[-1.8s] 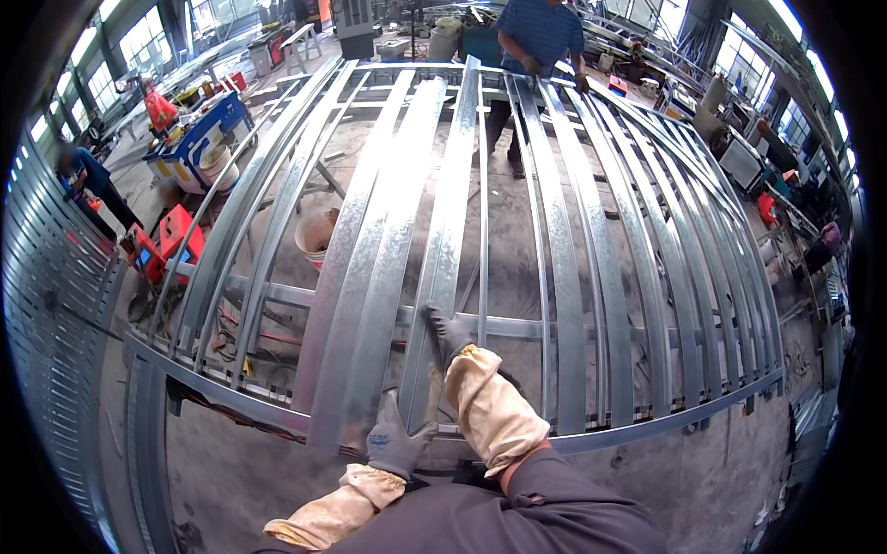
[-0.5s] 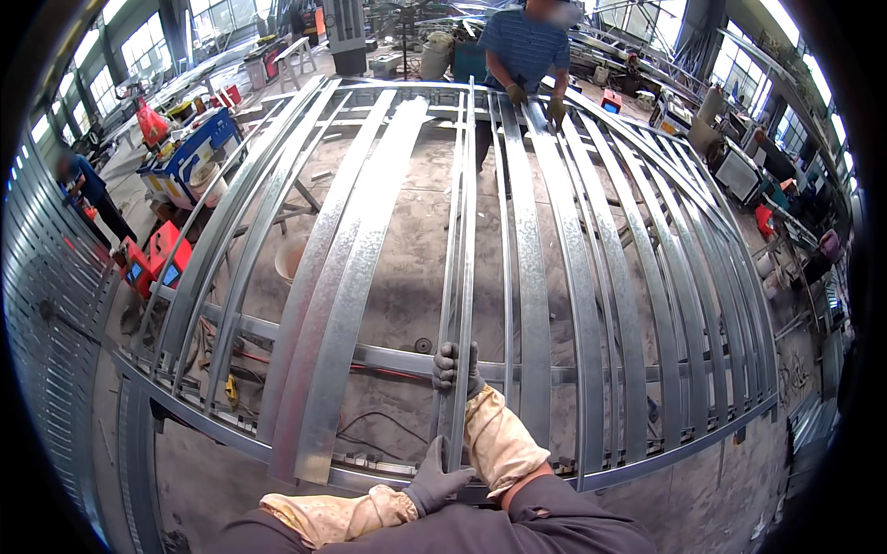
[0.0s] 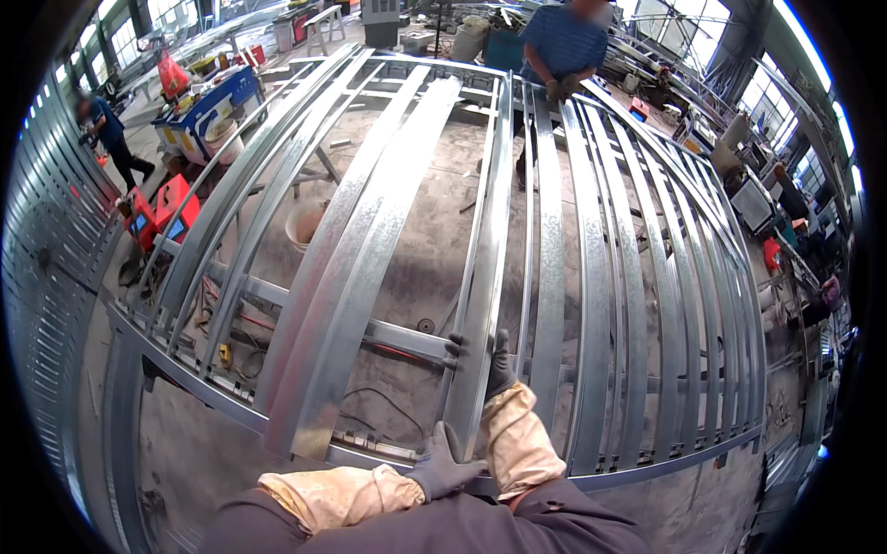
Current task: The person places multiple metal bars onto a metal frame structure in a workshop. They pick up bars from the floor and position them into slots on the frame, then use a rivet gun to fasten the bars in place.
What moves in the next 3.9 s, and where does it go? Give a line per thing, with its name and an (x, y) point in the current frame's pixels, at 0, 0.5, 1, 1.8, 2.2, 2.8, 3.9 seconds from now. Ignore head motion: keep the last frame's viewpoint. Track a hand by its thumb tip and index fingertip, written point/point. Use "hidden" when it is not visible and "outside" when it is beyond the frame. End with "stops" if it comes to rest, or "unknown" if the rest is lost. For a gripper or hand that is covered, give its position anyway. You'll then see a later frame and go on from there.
wide galvanized metal slat: (489, 242) (506, 255) (496, 298) (495, 272) stops
wide galvanized metal slat: (380, 235) (380, 235) (380, 235) (351, 303) (391, 251) (429, 246) (441, 264)
wide galvanized metal slat: hidden hidden hidden hidden (357, 255) (357, 255) (329, 253)
left hand: (483, 465)/(433, 423) (485, 472)/(456, 422) (470, 450)/(467, 414) (336, 455)/(300, 413) (352, 444)/(310, 398) (403, 449)/(361, 403) (275, 445)/(243, 406)
right hand: (505, 331)/(461, 327) (499, 341)/(496, 336) (492, 336)/(506, 332) (368, 362)/(383, 349) (363, 330)/(364, 330) (403, 343)/(408, 345) (313, 341)/(338, 315)

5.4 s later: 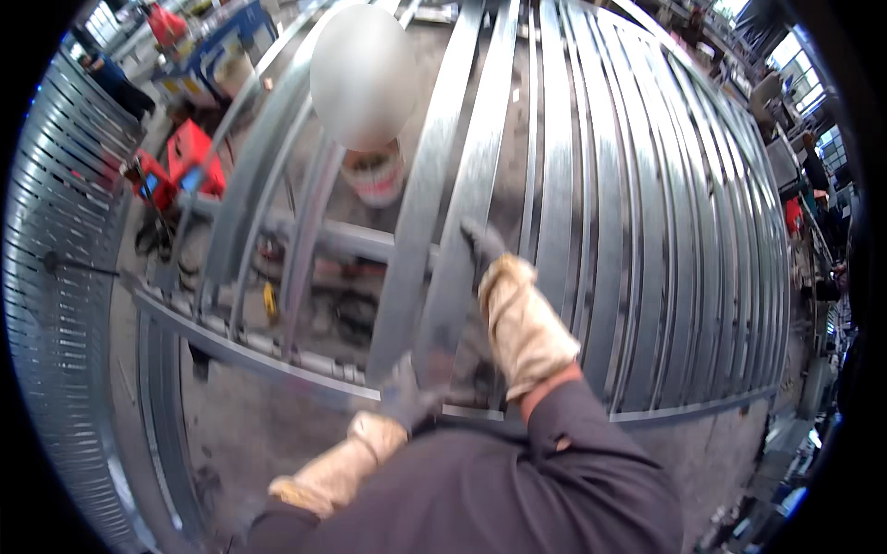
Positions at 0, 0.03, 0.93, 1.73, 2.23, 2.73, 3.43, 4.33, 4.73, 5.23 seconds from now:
wide galvanized metal slat: (473, 194) (472, 208) (504, 285) (510, 142) stops
wide galvanized metal slat: (427, 187) (427, 187) (418, 282) (412, 271) (413, 267) (415, 272) (456, 128) stops
wide galvanized metal slat: (313, 201) (313, 201) (313, 201) (313, 201) (313, 201) (313, 201) (313, 201) (293, 131) (326, 104) (375, 114)
left hand: (447, 385)/(409, 350) (449, 383)/(416, 351) (399, 330)/(392, 323) (396, 336)/(383, 316) (415, 351)/(390, 304) (417, 354)/(380, 297) (363, 336)/(343, 302) (292, 254)/(290, 261) (297, 301)/(302, 307) (333, 329)/(356, 332)
right hand: (463, 217)/(462, 215) (472, 219)/(473, 215) (500, 273)/(507, 269) (582, 348)/(599, 337) (534, 358)/(583, 339) (529, 353)/(577, 336) (532, 347)/(575, 335) (343, 273)/(353, 258) (351, 136)/(326, 151) (368, 166)/(377, 176)

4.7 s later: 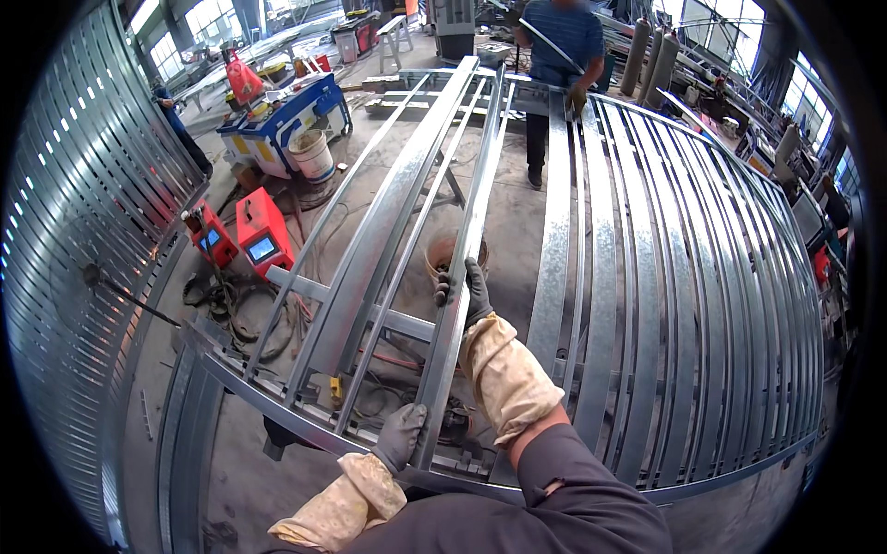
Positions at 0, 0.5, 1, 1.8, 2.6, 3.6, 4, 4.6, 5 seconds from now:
wide galvanized metal slat: (473, 229) (509, 241) (511, 245) (487, 268) (490, 341) (494, 238) stops
wide galvanized metal slat: (388, 208) (388, 208) (388, 208) (388, 208) (388, 208) (388, 208) (370, 223) (374, 214) (402, 221)
left hand: (423, 408)/(427, 413) (450, 433)/(471, 435) (461, 451)/(474, 453) (450, 447)/(454, 448) (411, 439)/(414, 412) (341, 374)/(340, 344) (343, 371)/(350, 353) (339, 377)/(345, 364) (351, 385)/(346, 352)
right hand: (475, 256)/(447, 267) (484, 284)/(488, 293) (479, 304)/(505, 310) (469, 371)/(476, 375) (468, 387)/(497, 379) (402, 369)/(420, 344) (365, 313)/(383, 309) (362, 294)/(385, 296) (389, 253)/(399, 253)

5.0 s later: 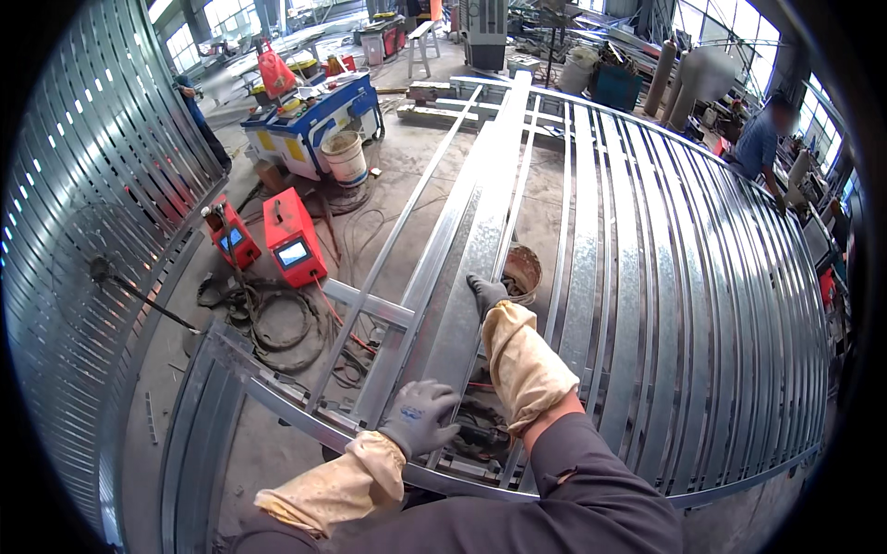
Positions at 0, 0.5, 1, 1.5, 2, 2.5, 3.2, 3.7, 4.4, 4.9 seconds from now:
wide galvanized metal slat: (484, 242) (461, 270) stops
wide galvanized metal slat: (450, 222) (408, 235) (354, 239) (326, 259) (292, 293) (307, 300) (329, 245) stops
wide galvanized metal slat: hidden hidden (414, 287) (414, 287) (414, 287) (414, 287) (414, 287) (414, 287) (442, 251) (430, 249)
left hand: (453, 420)/(449, 386) (394, 413)/(359, 376) (355, 402)/(326, 365) (343, 385)/(316, 349) (308, 375)/(289, 335) (319, 375)/(301, 333) (398, 416)/(387, 387) (405, 412)/(395, 391) (386, 399)/(388, 397) (367, 415)/(369, 409)
right hand: (469, 275)/(474, 275) (396, 303)/(414, 305) (365, 298)/(383, 299) (355, 289)/(364, 293) (389, 381)/(396, 372) (392, 410)/(403, 391) (424, 399)/(445, 405) (430, 394)/(431, 398) (420, 311)/(433, 314) (400, 329)/(409, 329)

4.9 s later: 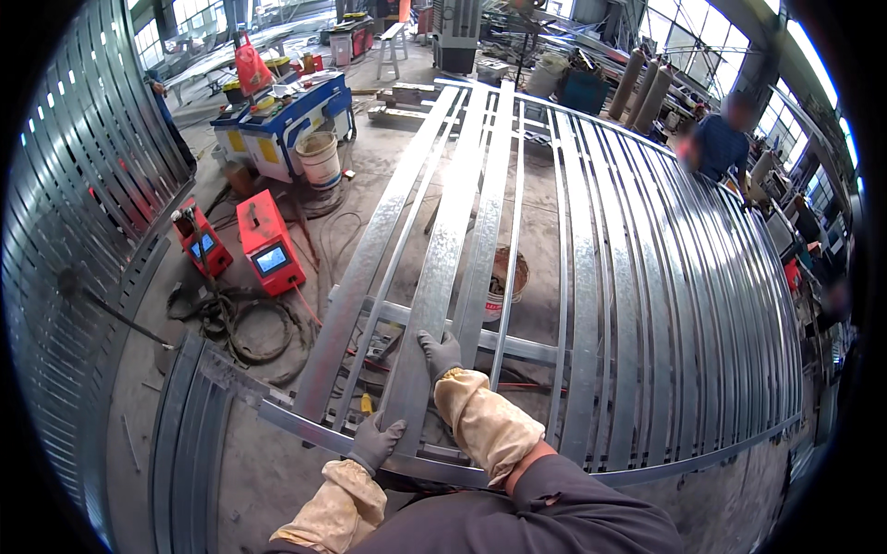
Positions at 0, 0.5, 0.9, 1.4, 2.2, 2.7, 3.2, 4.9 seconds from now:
wide galvanized metal slat: (485, 229) (485, 229) (485, 229) (481, 272) (486, 262) (491, 257) (506, 260) (485, 328)
wide galvanized metal slat: (443, 249) (436, 252) (417, 290) (411, 296) (427, 259) stops
left hand: (404, 421)/(401, 415) (395, 420)/(390, 415) (401, 429)/(374, 390) (397, 424)/(376, 388) (437, 412)/(417, 383) (493, 407)/(471, 368) (468, 425)/(502, 424) (381, 473)/(370, 453)
right hand: (421, 330)/(427, 330) (409, 332)/(421, 332) (401, 331)/(415, 334) (444, 378)/(479, 365) (451, 363)/(477, 348) (506, 309)/(481, 318) (491, 309)/(485, 321) (464, 362)/(475, 361)

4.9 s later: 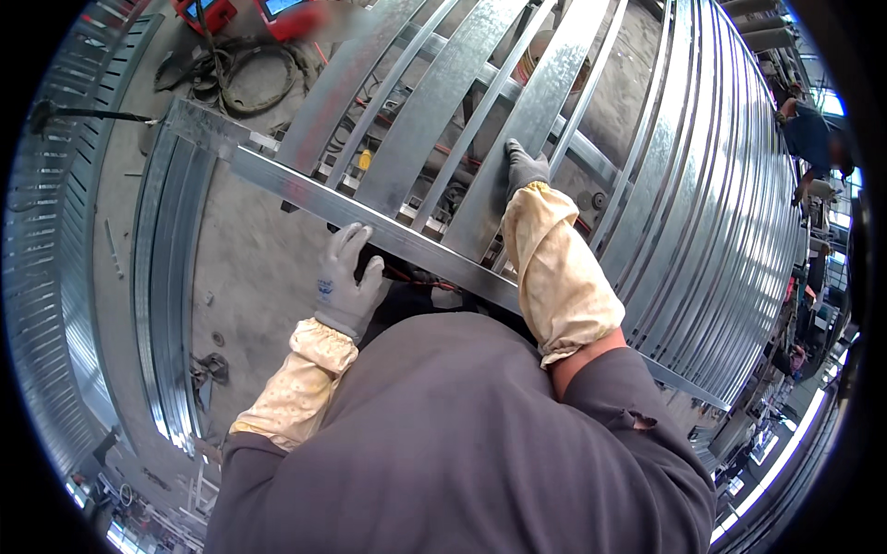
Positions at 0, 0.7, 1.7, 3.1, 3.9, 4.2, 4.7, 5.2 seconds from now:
left hand: (378, 260)/(370, 229) (385, 258)/(381, 225) (563, 319)/(579, 294) (682, 429)/(683, 420) (722, 401)/(729, 391) (718, 401)/(725, 394) (716, 404)/(722, 397) (708, 407)/(710, 403)
right hand: (508, 138)/(518, 142) (507, 137)/(537, 144) (548, 458)/(546, 456) (618, 486)/(614, 485) (646, 495)/(642, 492) (661, 485)/(659, 483) (667, 469)/(665, 468) (685, 443)/(682, 441)

